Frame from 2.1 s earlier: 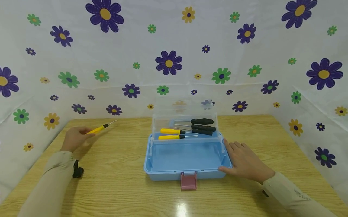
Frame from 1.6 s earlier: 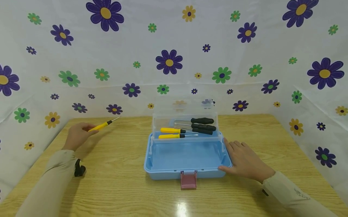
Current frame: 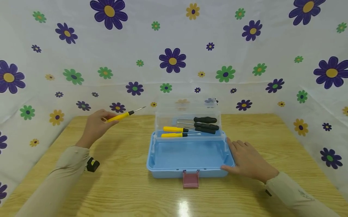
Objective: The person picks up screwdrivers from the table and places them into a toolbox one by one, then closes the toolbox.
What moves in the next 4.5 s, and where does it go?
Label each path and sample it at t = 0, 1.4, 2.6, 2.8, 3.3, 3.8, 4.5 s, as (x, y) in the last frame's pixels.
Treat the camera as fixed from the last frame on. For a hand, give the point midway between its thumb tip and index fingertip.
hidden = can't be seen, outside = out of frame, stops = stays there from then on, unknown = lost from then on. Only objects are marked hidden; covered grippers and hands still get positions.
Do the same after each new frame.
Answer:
yellow-handled screwdriver: (126, 115) (151, 116) (175, 121) (177, 122) stops
left hand: (116, 118) (139, 117) (162, 120) (163, 121) stops

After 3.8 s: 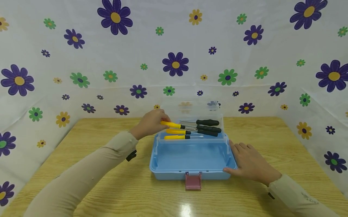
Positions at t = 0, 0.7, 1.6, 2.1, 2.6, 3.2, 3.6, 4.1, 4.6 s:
left hand: (165, 124) (165, 125) (165, 125) (166, 124) (168, 124) (166, 122) (162, 119) (152, 119) (147, 116)

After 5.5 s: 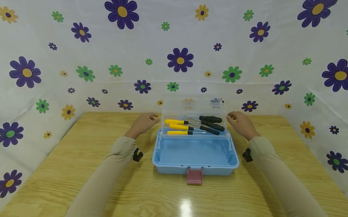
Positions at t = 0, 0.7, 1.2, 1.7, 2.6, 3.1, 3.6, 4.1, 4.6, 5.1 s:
left hand: (155, 117) (157, 120) (157, 120) (158, 118) (158, 117) (158, 117) (159, 116) (158, 113) (158, 112) (157, 110)

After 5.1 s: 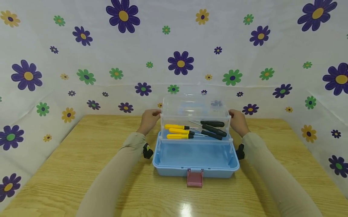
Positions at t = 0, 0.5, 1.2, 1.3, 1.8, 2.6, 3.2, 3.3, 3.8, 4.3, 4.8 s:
blue toolbox with clear lid: (195, 142) (195, 139) (195, 137) (195, 137) (196, 135) (196, 134) (196, 134) (196, 134) (196, 136) (197, 138) (197, 142)
left hand: (157, 112) (157, 111) (157, 109) (157, 109) (157, 107) (156, 107) (154, 108) (154, 109) (154, 112) (152, 117) (152, 124)
right hand: (217, 115) (221, 114) (220, 111) (220, 111) (220, 109) (221, 109) (222, 112) (223, 112) (224, 115) (227, 121) (227, 124)

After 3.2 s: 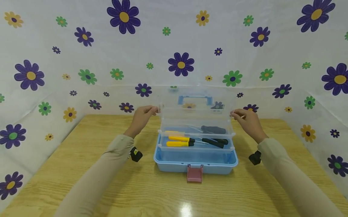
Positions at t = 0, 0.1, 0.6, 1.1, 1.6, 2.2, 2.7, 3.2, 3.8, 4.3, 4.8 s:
blue toolbox with clear lid: (196, 135) (196, 135) (196, 136) (196, 139) (196, 143) stops
left hand: (154, 109) (154, 109) (153, 112) (152, 117) (152, 125) (152, 130) (151, 134) (153, 134) (153, 137) (154, 139) (155, 139)
right hand: (222, 113) (223, 114) (224, 117) (227, 123) (227, 126) (229, 131) (229, 136) (228, 138) (226, 141) stops

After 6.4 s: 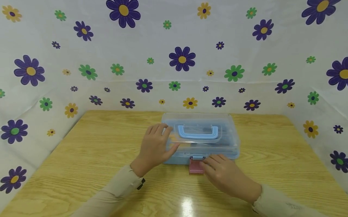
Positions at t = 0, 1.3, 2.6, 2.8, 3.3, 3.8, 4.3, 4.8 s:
right hand: (196, 162) (188, 171) (190, 151) (189, 153) stops

